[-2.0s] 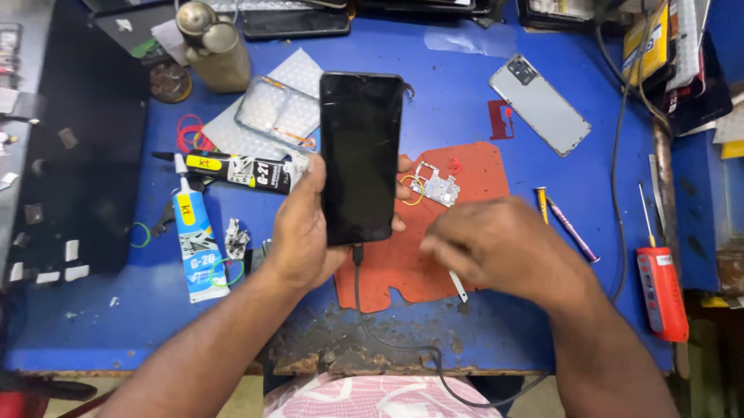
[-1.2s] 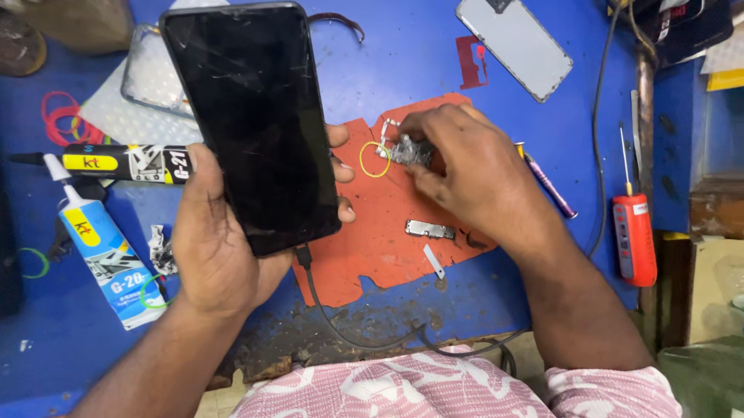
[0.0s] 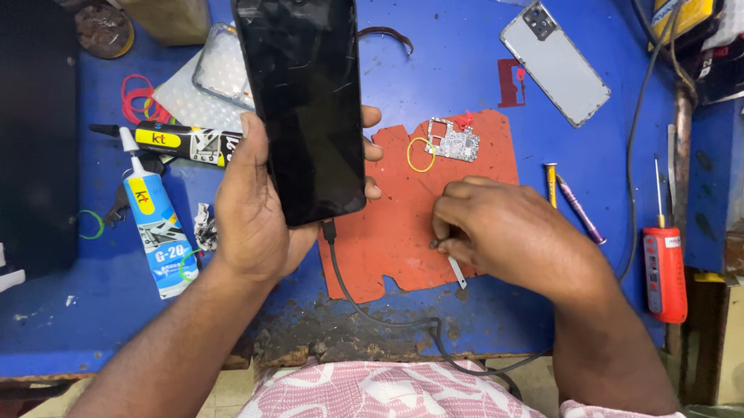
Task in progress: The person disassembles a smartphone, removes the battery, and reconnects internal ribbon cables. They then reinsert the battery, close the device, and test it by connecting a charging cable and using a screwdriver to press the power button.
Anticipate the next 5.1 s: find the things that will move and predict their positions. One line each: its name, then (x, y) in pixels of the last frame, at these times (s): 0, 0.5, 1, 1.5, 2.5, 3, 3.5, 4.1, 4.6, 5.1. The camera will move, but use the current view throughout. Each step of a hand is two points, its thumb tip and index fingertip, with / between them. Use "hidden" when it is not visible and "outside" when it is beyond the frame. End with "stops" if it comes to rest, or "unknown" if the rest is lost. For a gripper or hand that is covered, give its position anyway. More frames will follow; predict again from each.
black smartphone: (302, 107) (305, 107) (308, 108) (308, 106) (338, 119) (329, 117) (338, 116) (354, 136) (359, 133) (374, 133)
black charging cable: (389, 324) (388, 324) (389, 327) (392, 326) (373, 347) (396, 336) (406, 339) (381, 369) (375, 367) (369, 353)
small black and silver speaker module: (441, 243) (428, 193) (436, 183) stops
red electric screwdriver: (665, 272) (665, 272) (665, 272) (665, 272) (665, 272) (665, 272) (665, 272) (656, 250) (587, 137) (565, 121)
left hand: (240, 112)/(343, 94) (244, 112)/(345, 95) (245, 113)/(348, 96) (246, 110)/(348, 93) (250, 109)/(364, 89) (251, 115)/(361, 94) (266, 114)/(367, 89) (254, 114)/(383, 110) (261, 94)/(395, 100) (288, 100)/(400, 97)
right hand: (449, 253)/(449, 231) (458, 179)/(453, 167) (473, 150)/(470, 139) (474, 141)/(477, 132) (461, 152)/(467, 142) (660, 63)/(659, 55) (643, 103)/(662, 100) (638, 239)/(679, 229) (559, 140)/(603, 91) (547, 119)/(573, 80)

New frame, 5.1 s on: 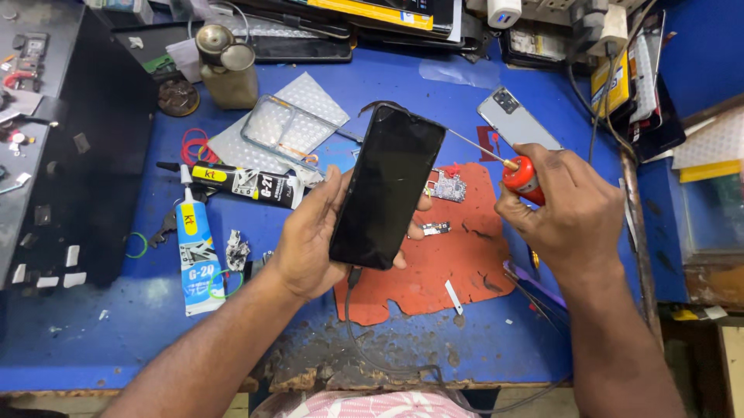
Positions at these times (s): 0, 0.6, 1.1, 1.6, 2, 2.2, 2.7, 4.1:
red electric screwdriver: (523, 179) (523, 183) (525, 182) (523, 183) (522, 183) (519, 185) (510, 193) (499, 198)
left hand: (327, 163)/(403, 164) (330, 161)/(410, 166) (330, 161)/(410, 167) (330, 162)/(410, 169) (328, 162)/(410, 168) (326, 160)/(408, 166) (319, 158)/(400, 163) (313, 158)/(396, 163)
right hand: (512, 179)/(523, 152) (507, 186)/(519, 155) (513, 183)/(523, 154) (508, 186)/(520, 155) (507, 187)/(518, 157) (504, 190)/(515, 159) (494, 199)/(505, 166) (484, 206)/(493, 173)

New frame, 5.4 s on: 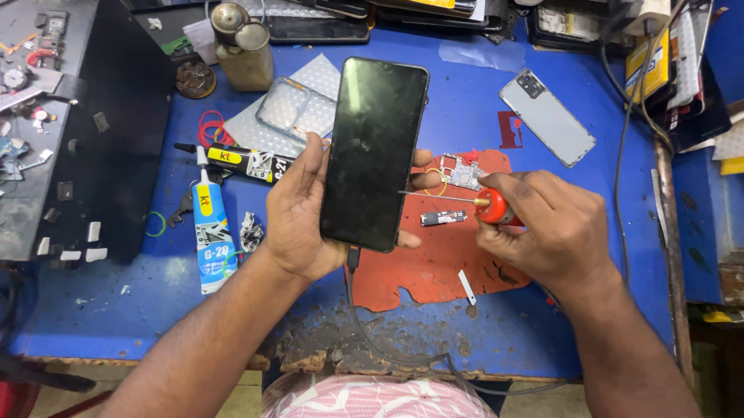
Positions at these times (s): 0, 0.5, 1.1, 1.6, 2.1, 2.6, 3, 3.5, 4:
black smartphone: (373, 153) (380, 163) (374, 159) (365, 154) (357, 146) (359, 149) stops
red electric screwdriver: (495, 207) (498, 203) (485, 219) (479, 219) (473, 228) stops
left hand: (308, 130)/(407, 133) (310, 132)/(407, 120) (301, 130)/(401, 113) (304, 137)/(394, 136) (297, 133)/(382, 134) (300, 134)/(385, 132) (298, 134)/(383, 132) (301, 135)/(385, 134) (303, 135)/(388, 136)
right hand: (485, 213)/(492, 176) (489, 206)/(494, 175) (482, 223)/(480, 190) (476, 225)/(474, 191) (473, 231)/(464, 202) stops

